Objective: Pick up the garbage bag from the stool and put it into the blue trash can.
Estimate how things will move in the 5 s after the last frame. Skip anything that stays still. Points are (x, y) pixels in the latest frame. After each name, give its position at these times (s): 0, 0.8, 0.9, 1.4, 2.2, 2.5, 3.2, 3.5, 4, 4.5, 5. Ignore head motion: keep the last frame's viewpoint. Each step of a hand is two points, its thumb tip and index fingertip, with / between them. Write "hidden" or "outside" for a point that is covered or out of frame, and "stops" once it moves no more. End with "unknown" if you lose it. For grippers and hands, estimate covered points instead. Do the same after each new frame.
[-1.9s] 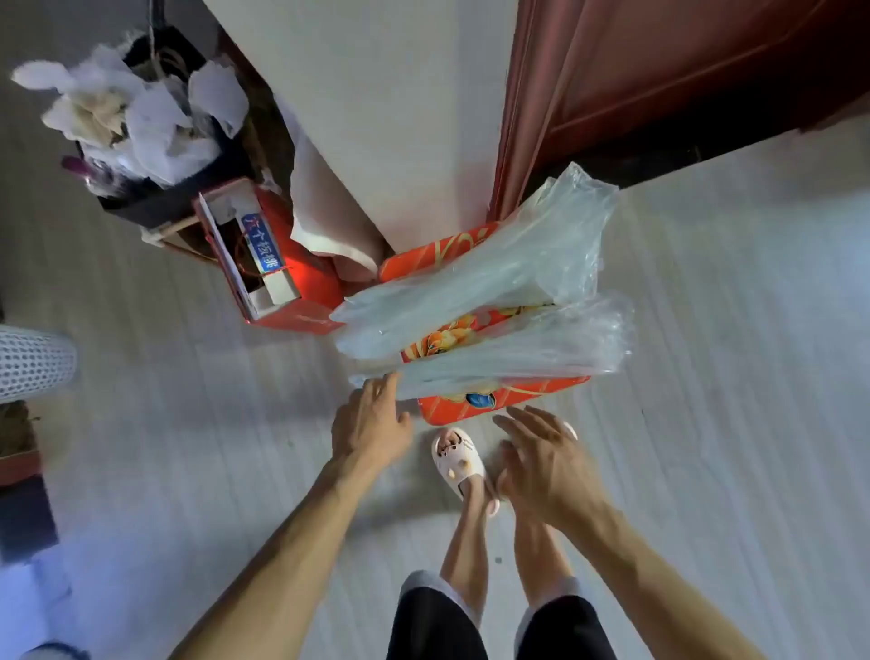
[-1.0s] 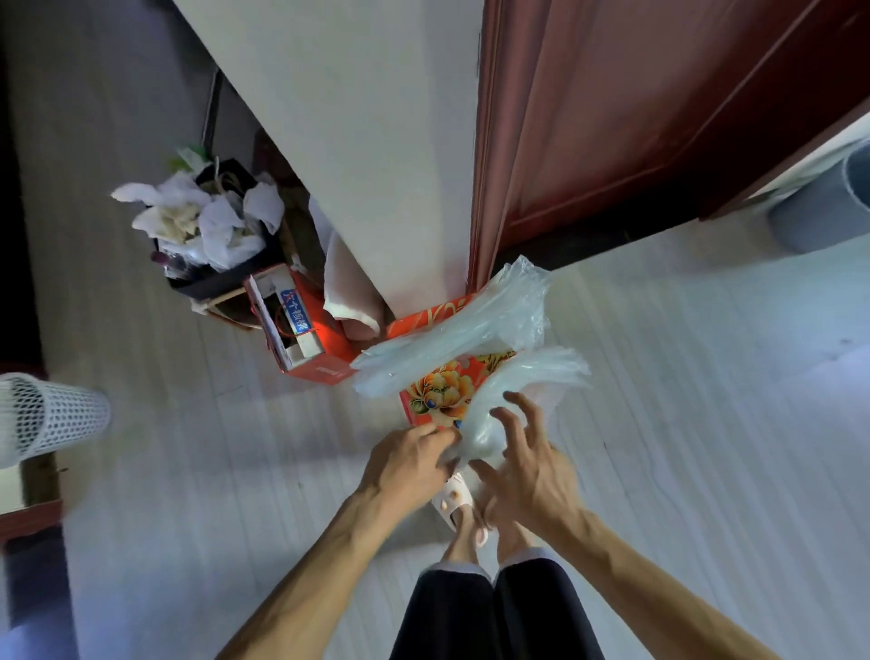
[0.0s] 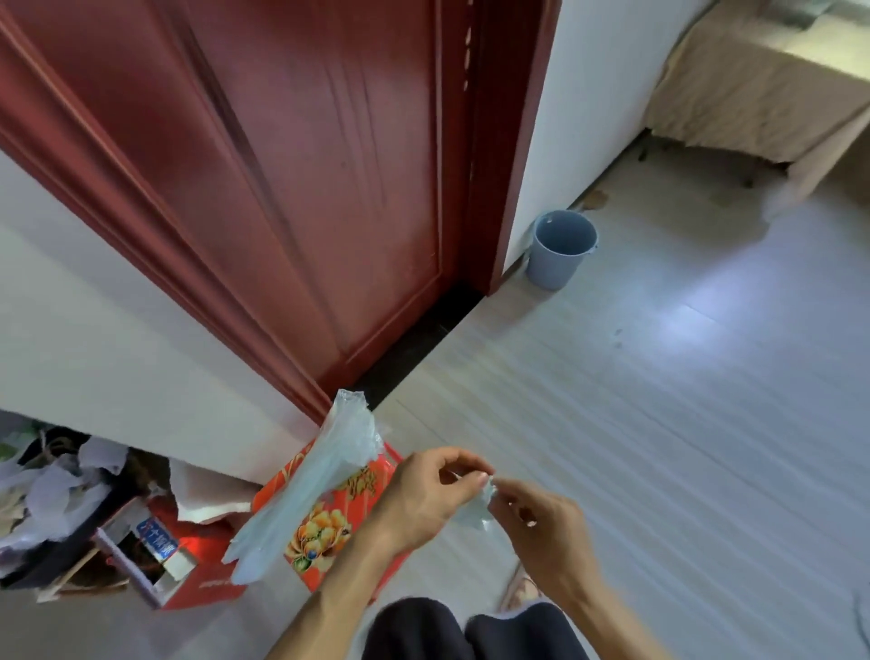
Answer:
translucent plastic garbage bag: (478, 506) (747, 288) (753, 259) (768, 157) (663, 182) (607, 222) (606, 215) (593, 240) (583, 230) (595, 228) (592, 222)
left hand: (484, 471)/(491, 466) (625, 269)/(624, 266) (632, 242)/(631, 240) (684, 144)/(681, 143) (616, 186)/(616, 184) (556, 217)/(554, 217) (549, 254)/(539, 239) (566, 255)/(552, 242) (585, 228)/(582, 229) (595, 221)/(590, 225) (573, 227)/(572, 226)
right hand: (487, 506)/(481, 482) (804, 257)/(809, 245) (807, 227)/(812, 215) (785, 138)/(791, 125) (615, 202)/(614, 187) (604, 226)/(605, 227) (615, 207)/(616, 203) (600, 227)/(592, 227) (621, 200)/(613, 206) (607, 216)/(604, 210) (617, 198)/(615, 200)

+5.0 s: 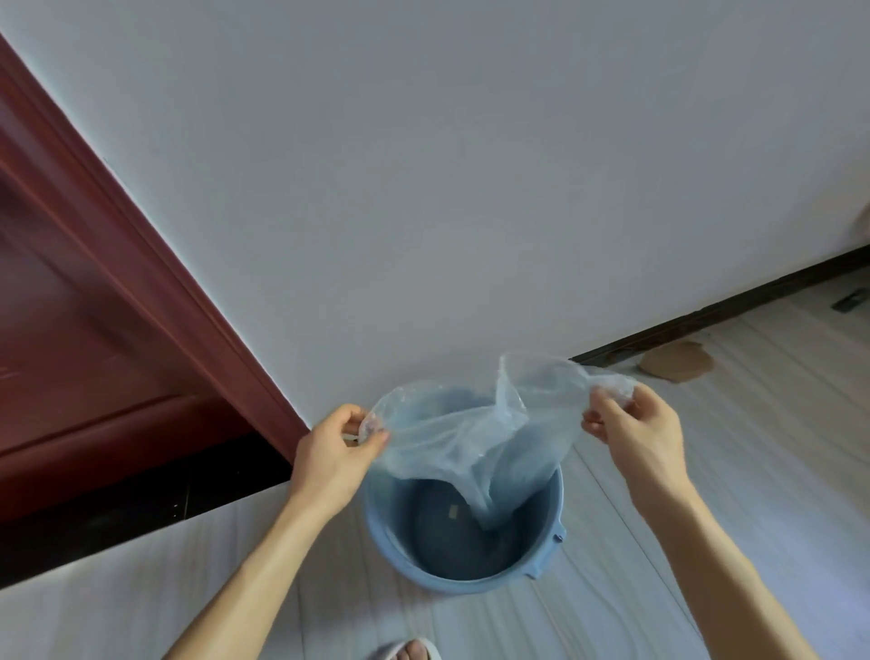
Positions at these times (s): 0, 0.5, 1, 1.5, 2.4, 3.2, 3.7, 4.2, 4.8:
translucent plastic garbage bag: (492, 438) (474, 484) (497, 494) (481, 464) (469, 492) (474, 488) (476, 474) (466, 492) (460, 483)
left hand: (390, 436)/(379, 431) (484, 460)/(481, 422) (482, 442)/(484, 441) (431, 466)/(451, 433) (404, 471)/(415, 482) (462, 509)/(475, 504) unknown
right hand: (598, 393)/(593, 397) (569, 399)/(556, 382) (524, 454)/(569, 404) (554, 420)/(586, 349) (532, 468)/(501, 421) (523, 534)/(493, 433) (529, 532)/(521, 423) (530, 526)/(521, 425) (516, 528)/(515, 467)

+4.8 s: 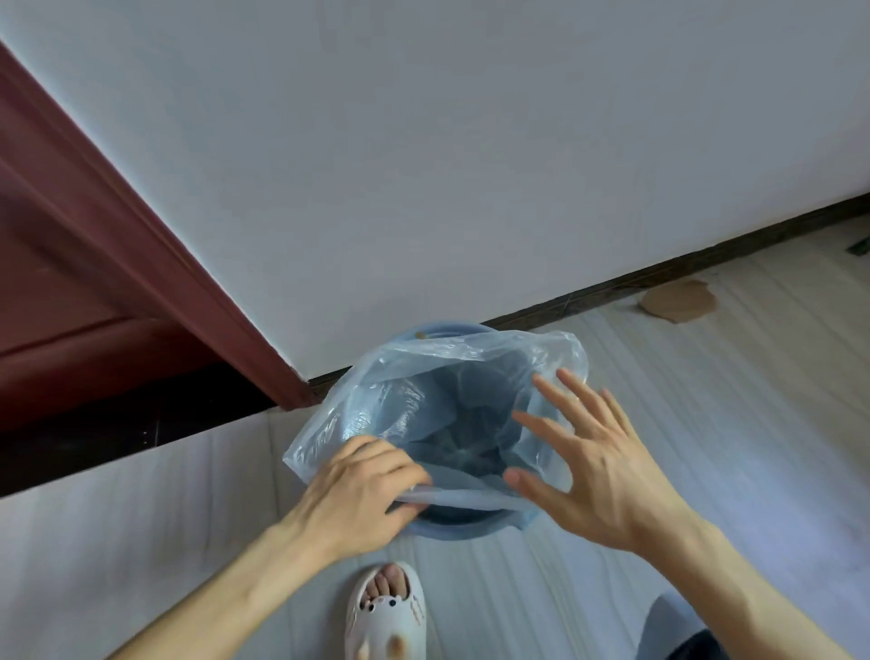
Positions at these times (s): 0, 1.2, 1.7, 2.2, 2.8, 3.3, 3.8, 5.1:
translucent plastic garbage bag: (449, 422) (459, 440) (452, 416) (442, 481) (441, 466) (438, 480) (439, 480) (445, 476)
blue plastic trash can: (449, 431) (449, 431) (445, 411) (441, 481) (439, 471) (438, 483) (439, 482) (445, 477)
left hand: (416, 509)/(418, 495) (399, 527)/(402, 533) (371, 437)/(349, 398) (350, 466)/(333, 403) (384, 352)/(390, 352) (343, 369)/(348, 358) (347, 411)/(347, 394) (347, 493)/(354, 460)
right hand: (509, 473)/(511, 407) (565, 509)/(549, 508) (522, 409)/(547, 374) (523, 464)/(539, 409) (512, 362)/(508, 370) (534, 403)/(541, 381) (518, 450)/(547, 411) (541, 487)/(550, 444)

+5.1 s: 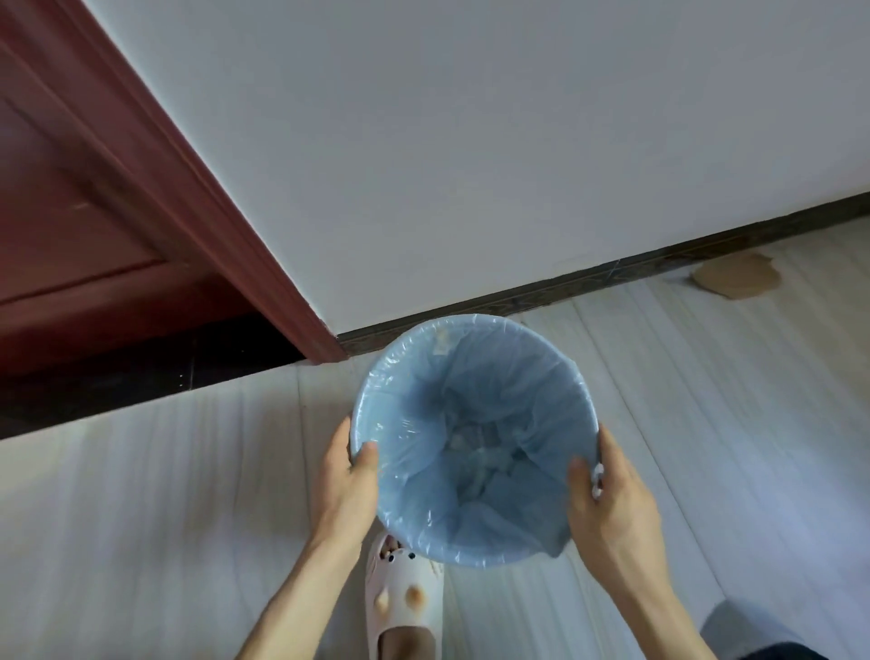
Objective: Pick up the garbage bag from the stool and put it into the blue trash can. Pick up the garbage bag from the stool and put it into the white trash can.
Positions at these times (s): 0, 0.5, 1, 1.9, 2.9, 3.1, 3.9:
translucent plastic garbage bag: (474, 440) (472, 420) (465, 396) (460, 336) (455, 328) stops
blue plastic trash can: (474, 441) (472, 421) (465, 396) (462, 342) (470, 359) stops
left hand: (374, 448)/(382, 416) (367, 443)/(358, 417) (360, 386)/(336, 358) (362, 290)/(369, 272) (259, 420)/(280, 375) unknown
right hand: (577, 458)/(589, 416) (563, 470)/(586, 440) (550, 448)/(601, 407) (526, 377)/(566, 348) (617, 478)/(592, 439) unknown

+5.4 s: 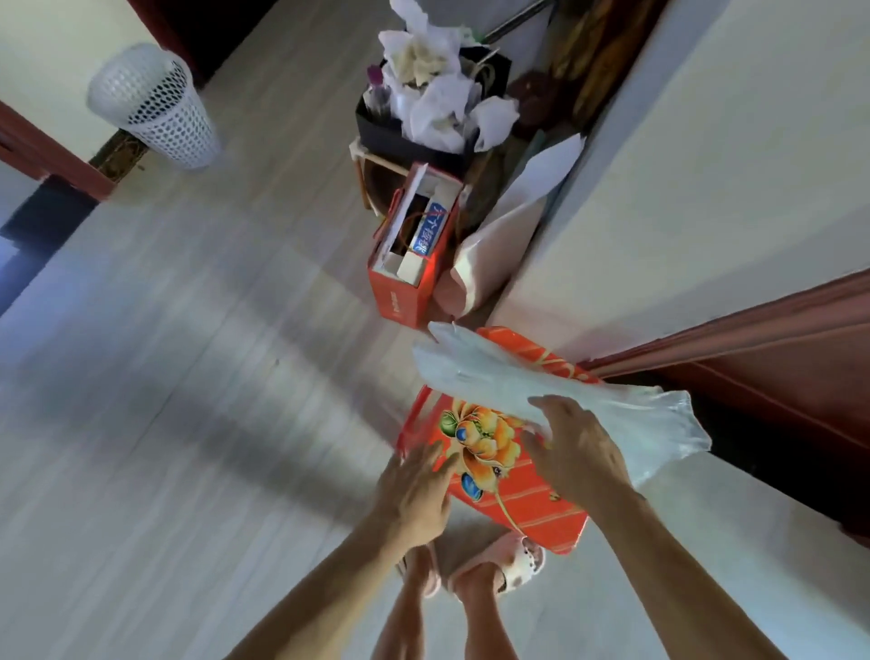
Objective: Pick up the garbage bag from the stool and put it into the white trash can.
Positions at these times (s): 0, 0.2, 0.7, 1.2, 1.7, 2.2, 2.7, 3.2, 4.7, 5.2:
translucent plastic garbage bag: (557, 406) (567, 412) (542, 426) (409, 529) outside outside outside outside outside outside
left hand: (454, 490)/(460, 445) (466, 495)/(466, 435) (453, 389)/(437, 388) unknown
right hand: (520, 430)/(529, 396) (500, 415)/(513, 360) (558, 501)/(544, 466) outside unknown

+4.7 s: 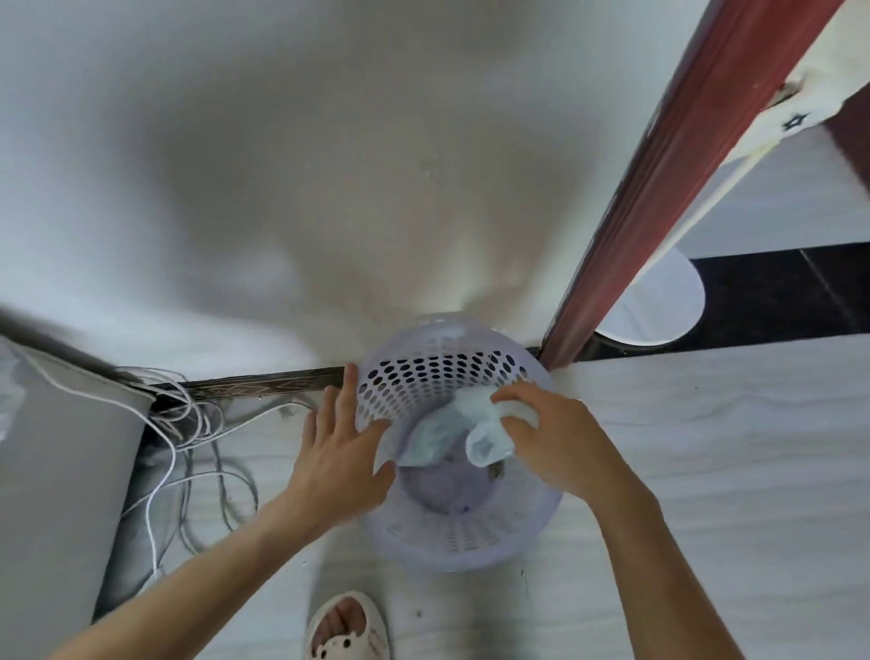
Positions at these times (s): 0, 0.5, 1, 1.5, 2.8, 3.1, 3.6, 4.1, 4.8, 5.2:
translucent plastic garbage bag: (462, 425) (475, 502) (470, 486) (487, 472) (478, 469) (457, 444) (467, 447) (467, 425) (465, 464) (471, 458)
left hand: (395, 459)/(395, 405) (496, 451)/(485, 452) (386, 484)/(387, 440) (446, 432)/(433, 448) (431, 440)/(419, 352) (364, 405)/(361, 371) (412, 406)/(428, 339) (417, 430)/(441, 430) (330, 512)/(393, 403) (399, 478)/(410, 457)
right hand: (507, 415)/(489, 399) (497, 449)/(492, 421) (539, 412)/(537, 410) (534, 417)/(549, 384) (587, 375)/(658, 310) (501, 516)/(530, 507) (546, 457)/(553, 441) (544, 433)/(518, 403) (574, 497)/(552, 348) (530, 447)/(520, 428)

